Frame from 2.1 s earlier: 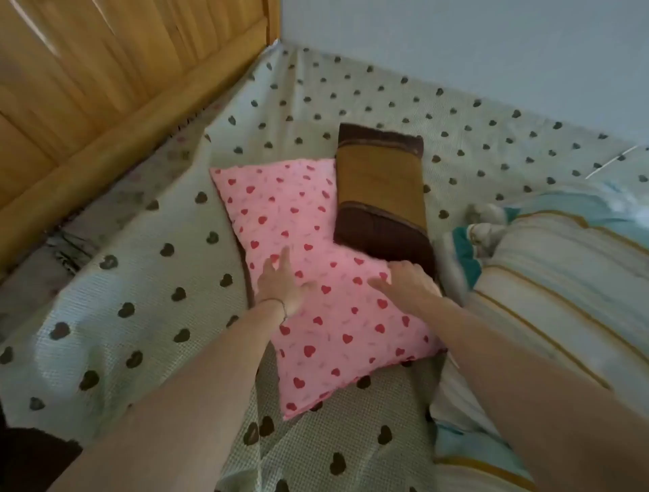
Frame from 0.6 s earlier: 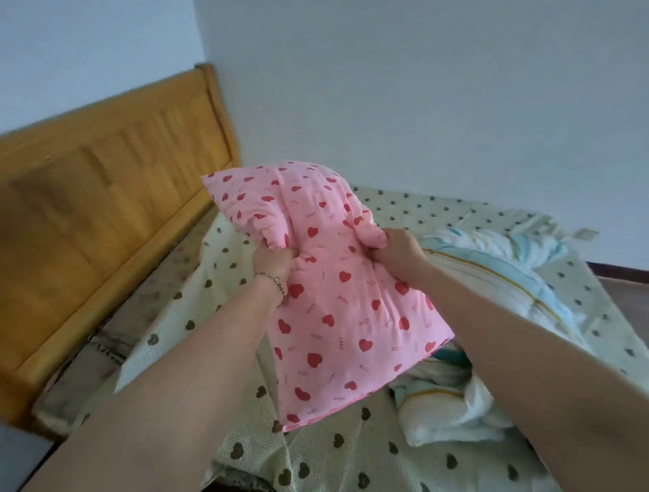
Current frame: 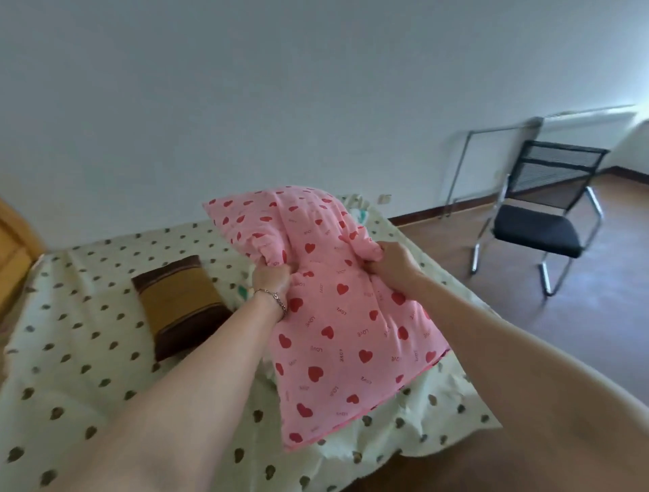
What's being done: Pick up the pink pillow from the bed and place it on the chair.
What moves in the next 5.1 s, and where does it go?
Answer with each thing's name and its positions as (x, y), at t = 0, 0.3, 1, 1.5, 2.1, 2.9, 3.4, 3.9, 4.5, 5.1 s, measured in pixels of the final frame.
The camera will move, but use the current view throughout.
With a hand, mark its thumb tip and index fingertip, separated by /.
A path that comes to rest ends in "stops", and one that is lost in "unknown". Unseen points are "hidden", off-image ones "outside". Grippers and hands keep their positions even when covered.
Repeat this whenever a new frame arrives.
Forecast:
pink pillow with red hearts: (333, 299) (469, 304) (586, 240) (637, 202) (647, 192) (620, 168) (614, 169) (578, 191) (554, 215) (571, 195)
left hand: (295, 266)/(283, 256) (428, 268)/(411, 258) (552, 218)/(546, 212) (605, 184)/(607, 180) (616, 178)/(616, 173) (596, 161)/(591, 158) (593, 163)/(587, 168) (566, 192)/(557, 198) (546, 214)/(537, 222) (557, 188)/(554, 193)
right hand: (364, 260)/(365, 267) (498, 269)/(495, 272) (608, 221)/(609, 221) outside outside (626, 156)/(627, 156) (615, 156)/(613, 156) (586, 177)/(586, 180) (559, 199)/(558, 203) (570, 184)/(567, 182)

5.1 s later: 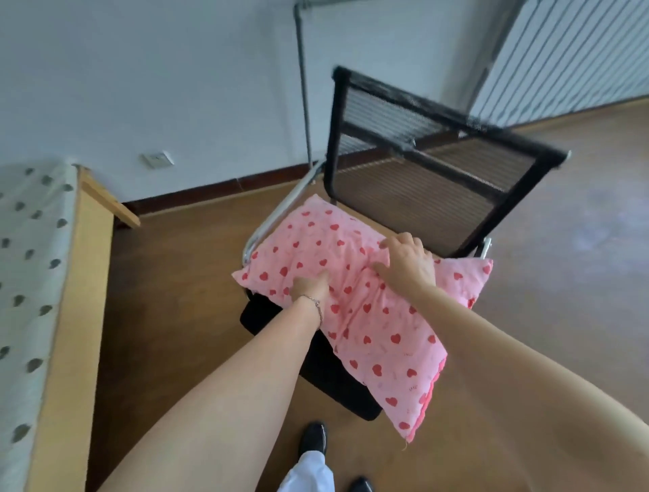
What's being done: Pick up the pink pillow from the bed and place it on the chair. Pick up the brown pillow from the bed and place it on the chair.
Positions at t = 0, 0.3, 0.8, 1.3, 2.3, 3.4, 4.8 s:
left hand: (327, 273)/(324, 281) (240, 289)/(239, 287) outside unknown
right hand: (373, 262)/(381, 245) (312, 272)/(325, 249) outside outside unknown

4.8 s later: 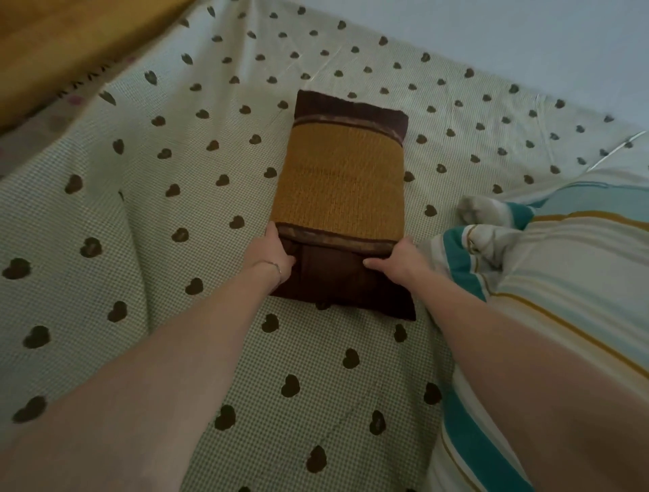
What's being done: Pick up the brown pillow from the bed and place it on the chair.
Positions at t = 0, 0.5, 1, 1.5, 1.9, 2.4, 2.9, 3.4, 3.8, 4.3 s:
brown pillow with woven panel: (342, 198) (300, 302) (304, 313) (302, 339) hidden hidden hidden hidden hidden hidden
left hand: (293, 256)/(275, 226) (248, 352)/(205, 325) (271, 287)/(230, 278) (184, 323)/(130, 328) unknown
right hand: (363, 260)/(400, 244) (350, 309)/(384, 311) (343, 290)/(376, 287) (409, 273)/(457, 245) unknown

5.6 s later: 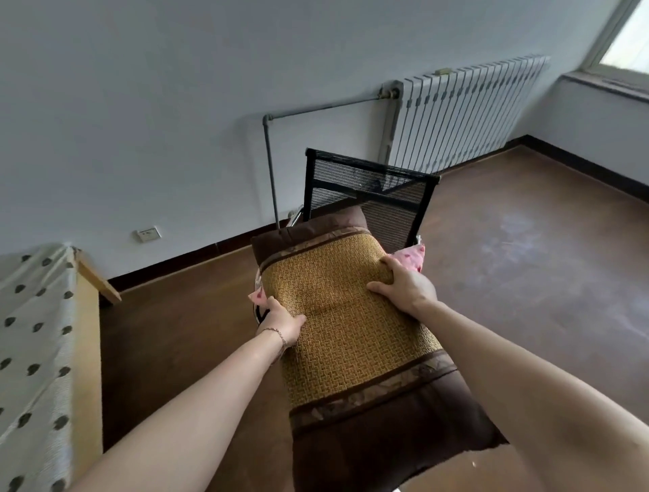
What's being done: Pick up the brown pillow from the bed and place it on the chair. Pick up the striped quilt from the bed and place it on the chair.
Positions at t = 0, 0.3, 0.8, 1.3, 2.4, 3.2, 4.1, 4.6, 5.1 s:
brown pillow with woven panel: (347, 317) (368, 265) (360, 247) (353, 251) (347, 258) (347, 258) hidden hidden hidden
left hand: (301, 311)/(262, 290) (330, 279)/(297, 275) (342, 270)/(310, 276) (347, 273)/(316, 282) (197, 287)/(173, 279) outside unknown
right hand: (366, 283)/(381, 255) (368, 241)/(375, 224) (357, 232)/(356, 214) (355, 236)/(354, 216) (276, 267)/(280, 250) outside unknown

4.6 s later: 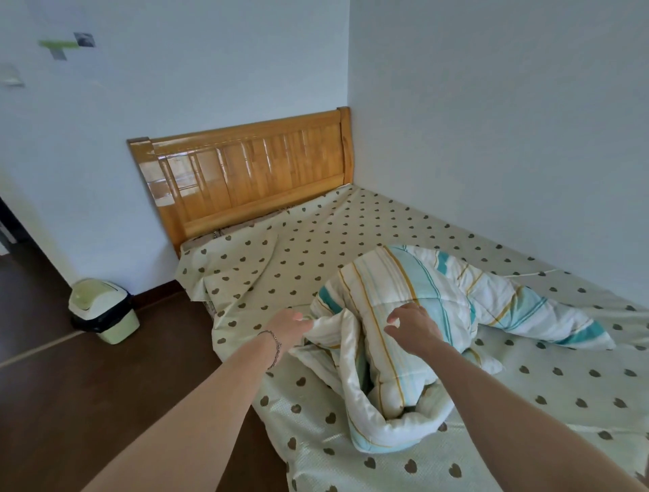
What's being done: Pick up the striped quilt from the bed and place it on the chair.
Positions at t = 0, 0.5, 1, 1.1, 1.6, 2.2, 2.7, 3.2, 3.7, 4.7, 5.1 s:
striped quilt: (401, 325) (401, 325) (401, 325) (401, 325) (401, 325) (397, 321) (394, 319) (398, 326) (404, 315) (395, 315) (390, 314)
left hand: (310, 322)/(300, 317) (366, 273)/(365, 272) (379, 269)/(375, 260) (383, 274)/(381, 260) (380, 285)/(380, 257) (379, 288)/(386, 270) (386, 269)/(374, 253) (384, 284)/(375, 273) (407, 258)/(397, 248) (375, 266)/(381, 269) (366, 271)/(376, 273)
right hand: (385, 324)/(386, 320) (428, 299)/(432, 297) (433, 324)/(441, 324) (436, 326)/(446, 325) (410, 335)/(463, 329) (388, 339)/(433, 340) (389, 339)/(430, 342) (397, 349)/(437, 348) (400, 328)/(442, 340) (419, 352)/(428, 354) (451, 296)/(466, 266)

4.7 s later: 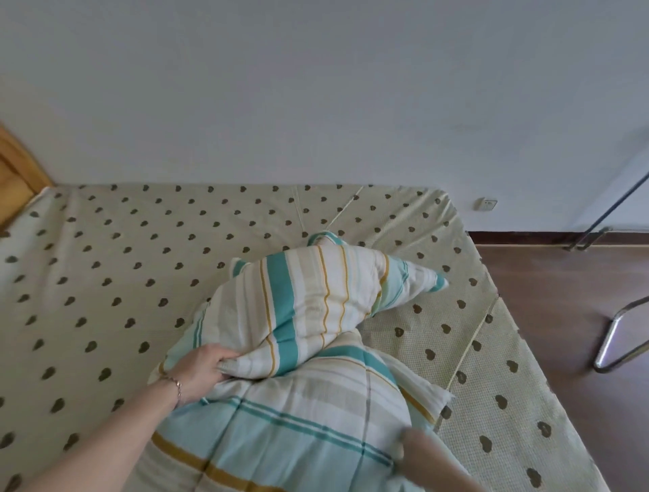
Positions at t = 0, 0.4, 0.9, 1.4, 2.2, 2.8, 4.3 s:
striped quilt: (299, 391) (294, 398) (290, 396) (306, 424) (298, 429) (306, 428) (310, 405)
left hand: (233, 373)/(247, 372) (220, 390)/(243, 385) (231, 379)/(212, 339) outside/(153, 473) (235, 436)/(175, 420) outside (269, 420)/(243, 432)
right hand: (390, 447)/(391, 426) (359, 320)/(351, 268) (350, 310)/(354, 302) (373, 361)/(387, 358) (325, 433)/(374, 371) (333, 418)/(364, 388) (357, 409)/(379, 372)

